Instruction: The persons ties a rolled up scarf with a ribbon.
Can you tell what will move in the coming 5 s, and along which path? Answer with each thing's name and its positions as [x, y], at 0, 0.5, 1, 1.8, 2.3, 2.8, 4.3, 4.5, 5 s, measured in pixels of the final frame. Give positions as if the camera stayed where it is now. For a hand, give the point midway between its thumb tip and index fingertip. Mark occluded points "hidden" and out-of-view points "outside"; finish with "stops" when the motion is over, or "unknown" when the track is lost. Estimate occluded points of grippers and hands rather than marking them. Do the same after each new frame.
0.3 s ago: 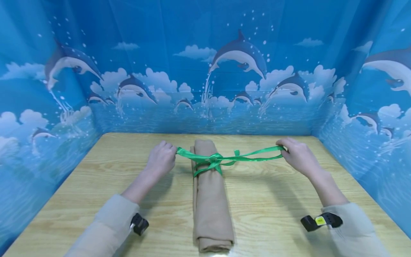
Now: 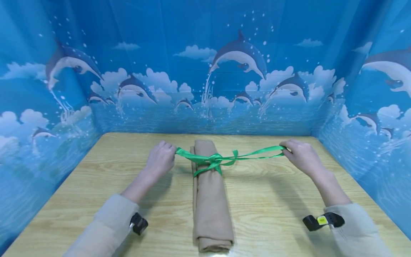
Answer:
green satin ribbon: [216, 159] [216, 160] [215, 161] [214, 161] [213, 162] [211, 163] [209, 168] stops
left hand: [170, 153] [168, 154] [165, 154] [163, 153] [155, 153] [148, 154] [128, 164] [127, 165] [122, 169]
right hand: [281, 149] [287, 149] [291, 150] [293, 151] [298, 153] [298, 161] [300, 167] stops

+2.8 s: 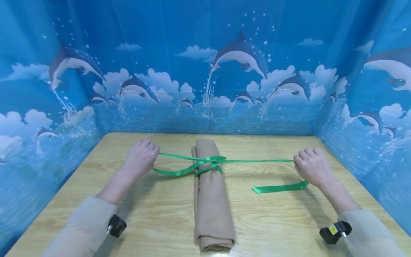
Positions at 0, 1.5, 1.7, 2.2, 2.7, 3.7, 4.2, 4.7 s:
green satin ribbon: [212, 162] [210, 168] stops
left hand: [149, 153] [130, 164] [129, 165] [124, 168] [121, 168] [116, 166] [104, 167] [104, 167]
right hand: [299, 161] [302, 167] [301, 167] [302, 170] [302, 169] [305, 168] [314, 169] [326, 171]

